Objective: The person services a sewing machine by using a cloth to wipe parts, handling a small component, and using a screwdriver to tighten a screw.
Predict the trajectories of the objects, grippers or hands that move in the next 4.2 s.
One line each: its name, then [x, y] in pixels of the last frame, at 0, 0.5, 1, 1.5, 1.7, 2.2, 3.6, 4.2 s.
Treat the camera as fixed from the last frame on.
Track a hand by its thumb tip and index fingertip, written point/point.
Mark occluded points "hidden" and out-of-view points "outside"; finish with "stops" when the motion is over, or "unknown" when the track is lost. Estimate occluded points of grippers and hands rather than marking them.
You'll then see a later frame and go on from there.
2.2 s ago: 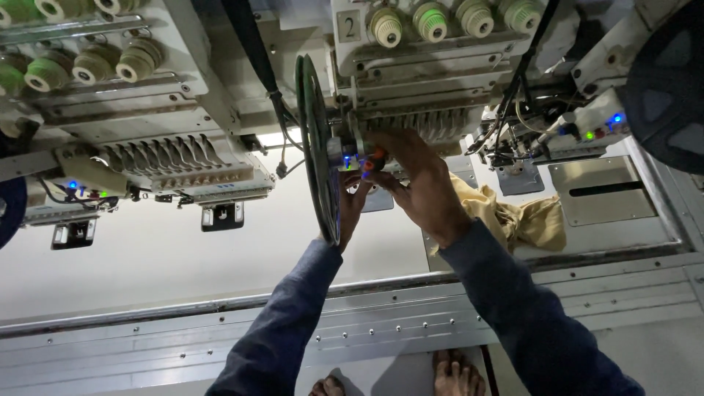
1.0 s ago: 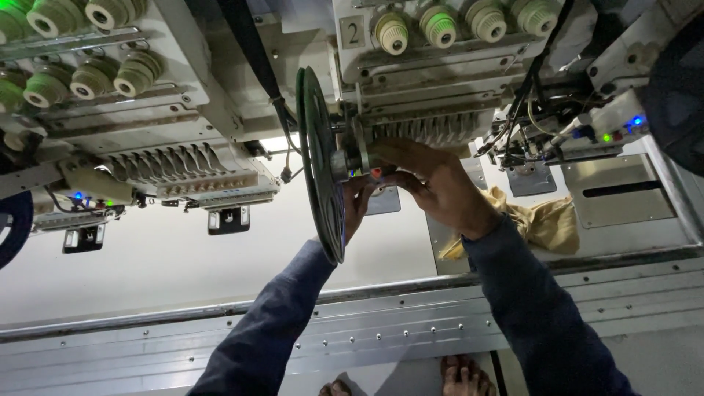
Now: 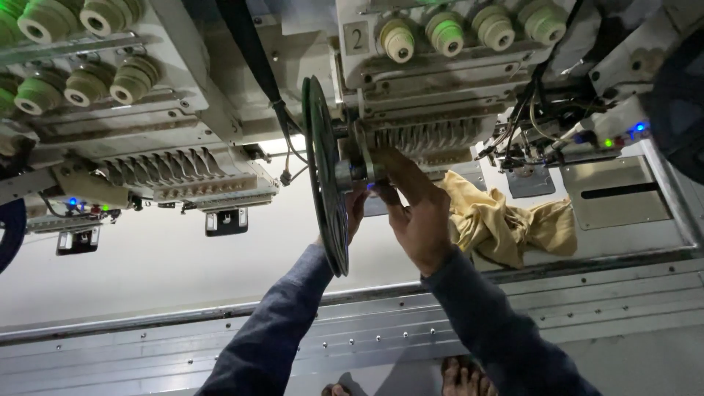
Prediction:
screwdriver with orange and black handle: [374, 183] [382, 182] [402, 179] [422, 175] [415, 186] [410, 187] [418, 186] [409, 183]
left hand: [378, 178]/[372, 172] [378, 188]/[380, 180] [398, 189]/[401, 188] [409, 188]/[411, 185] [403, 189]/[407, 187] [401, 185]/[405, 184] [412, 186]/[405, 189] [406, 188]/[401, 185]
right hand: [367, 178]/[370, 155] [375, 187]/[377, 159] [390, 193]/[398, 155] [410, 189]/[415, 146] [408, 196]/[403, 164] [408, 195]/[392, 162] [415, 199]/[404, 166] [407, 189]/[393, 166]

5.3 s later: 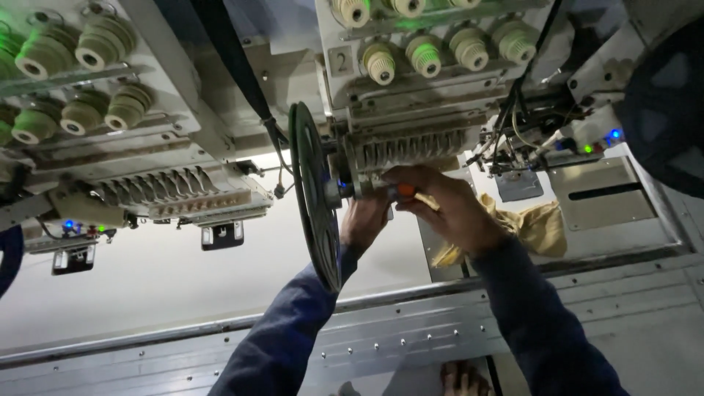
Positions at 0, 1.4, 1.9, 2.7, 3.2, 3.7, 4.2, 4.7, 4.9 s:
screwdriver with orange and black handle: [400, 192] [356, 216] [365, 214] [363, 202] [379, 200] [341, 292] [335, 359] [316, 372] [313, 373]
yellow cloth: [521, 225] [521, 225] [521, 225] [521, 225] [521, 225] [501, 232] [399, 257] [402, 257] [405, 253]
left hand: [392, 200]/[391, 195] [370, 200]/[370, 198] [369, 204]/[369, 196] [360, 190]/[361, 197] [370, 201]/[376, 199] [358, 262]/[379, 247] [367, 309]/[379, 290] [349, 321]/[348, 317] [346, 318]/[347, 316]
right hand: [400, 198]/[389, 171] [371, 216]/[359, 192] [379, 217]/[360, 192] [367, 194]/[363, 171] [372, 223]/[372, 179] [446, 224]/[448, 206] [374, 230]/[371, 227] [351, 254]/[361, 247] [357, 242]/[365, 238]

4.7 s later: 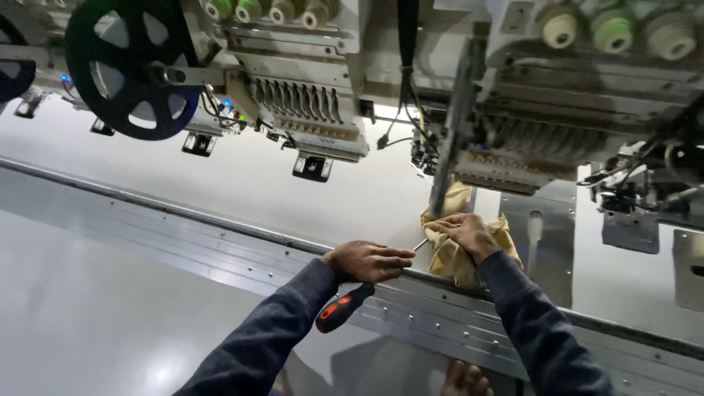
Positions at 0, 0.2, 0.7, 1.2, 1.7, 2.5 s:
screwdriver with orange and black handle: [356, 298] [353, 298] [406, 302] [463, 302] [509, 328] [489, 308]
yellow cloth: [468, 242] [471, 242] [541, 255] [591, 263] [591, 263] [559, 241]
left hand: [397, 273]/[398, 271] [396, 270]/[397, 269] [441, 264]/[441, 265] [469, 256]/[478, 257] [486, 275]/[511, 267] [462, 262]/[471, 252]
right hand: [417, 224]/[426, 223] [425, 218]/[432, 218] [503, 215]/[505, 208] [489, 248]/[492, 238] [497, 289]/[504, 252] [550, 267]/[548, 251]

